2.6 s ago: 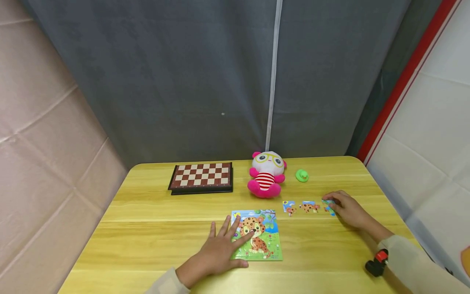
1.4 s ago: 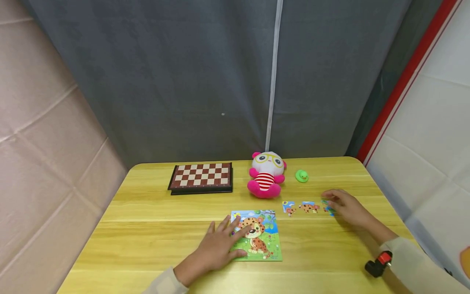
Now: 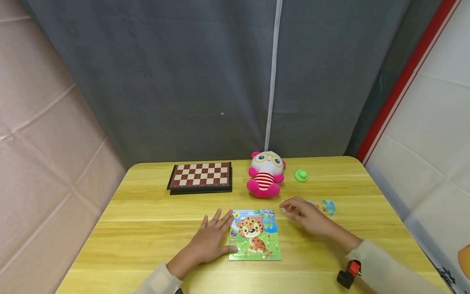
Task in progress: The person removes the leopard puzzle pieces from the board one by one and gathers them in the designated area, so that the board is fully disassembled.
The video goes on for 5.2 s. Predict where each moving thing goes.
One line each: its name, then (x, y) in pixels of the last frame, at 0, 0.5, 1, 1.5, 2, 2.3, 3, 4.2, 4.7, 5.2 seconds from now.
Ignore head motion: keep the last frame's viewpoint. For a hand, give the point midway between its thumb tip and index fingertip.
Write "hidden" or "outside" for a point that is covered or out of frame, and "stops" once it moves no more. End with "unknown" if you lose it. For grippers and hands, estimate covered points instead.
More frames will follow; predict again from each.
puzzle piece with flower and leopard cheek: (240, 234) (240, 234) (240, 234) (240, 234) (239, 233) (239, 233) (238, 232) (241, 230) (247, 229) (261, 227)
right hand: (284, 212) (264, 221) (248, 228) (238, 232) (236, 236) (237, 237) (236, 233) (242, 228) (247, 226) (259, 225)

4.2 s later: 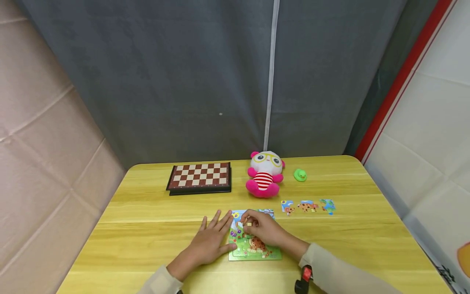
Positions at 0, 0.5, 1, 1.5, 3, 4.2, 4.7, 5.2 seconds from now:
puzzle piece with flower and leopard cheek: (241, 230) (246, 229) (261, 227) (275, 229) (291, 227) (291, 229) (294, 227) (294, 227)
right hand: (241, 228) (246, 226) (259, 225) (274, 224) (288, 227) (288, 227) (285, 224) (273, 221)

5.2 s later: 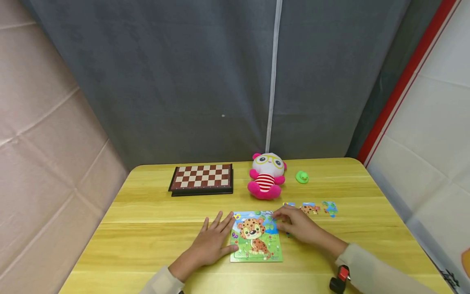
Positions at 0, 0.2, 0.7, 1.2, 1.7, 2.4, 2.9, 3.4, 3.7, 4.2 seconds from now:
right hand: (274, 223) (268, 223) (254, 226) (251, 230) (251, 233) (252, 233) (252, 233) (251, 232) (251, 231) (253, 228)

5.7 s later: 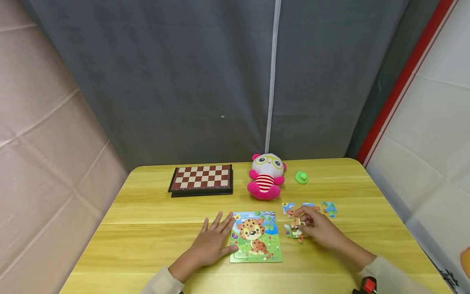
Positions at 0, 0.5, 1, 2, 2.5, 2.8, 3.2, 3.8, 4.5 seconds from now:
puzzle piece with leopard face: (297, 230) (311, 229) stops
right hand: (297, 224) (310, 222) (312, 224) (313, 224) (312, 224) (308, 222) (297, 222) (277, 228) (266, 238)

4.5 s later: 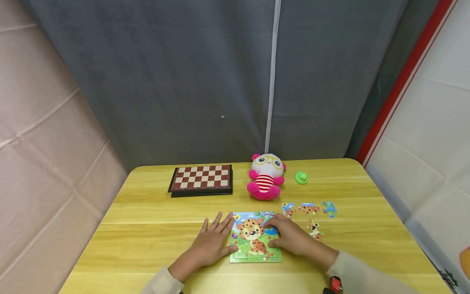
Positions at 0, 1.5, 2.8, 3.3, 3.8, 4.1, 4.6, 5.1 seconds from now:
puzzle piece with pond and grass: (271, 234) (270, 232) (282, 231) (295, 230) (313, 229) (325, 229) (335, 230) (335, 231)
right hand: (265, 238) (266, 235) (281, 227) (295, 225) (313, 224) (325, 225) (335, 226) (335, 228)

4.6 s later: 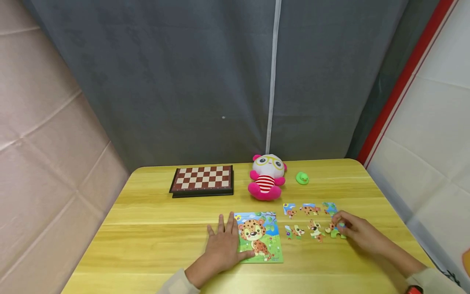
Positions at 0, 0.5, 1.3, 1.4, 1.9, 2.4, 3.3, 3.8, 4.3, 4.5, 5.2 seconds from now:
right hand: (336, 227) (336, 229) (336, 230) (336, 229) (336, 229) (336, 229) (329, 227) (312, 229) (287, 234) (275, 238) (246, 251)

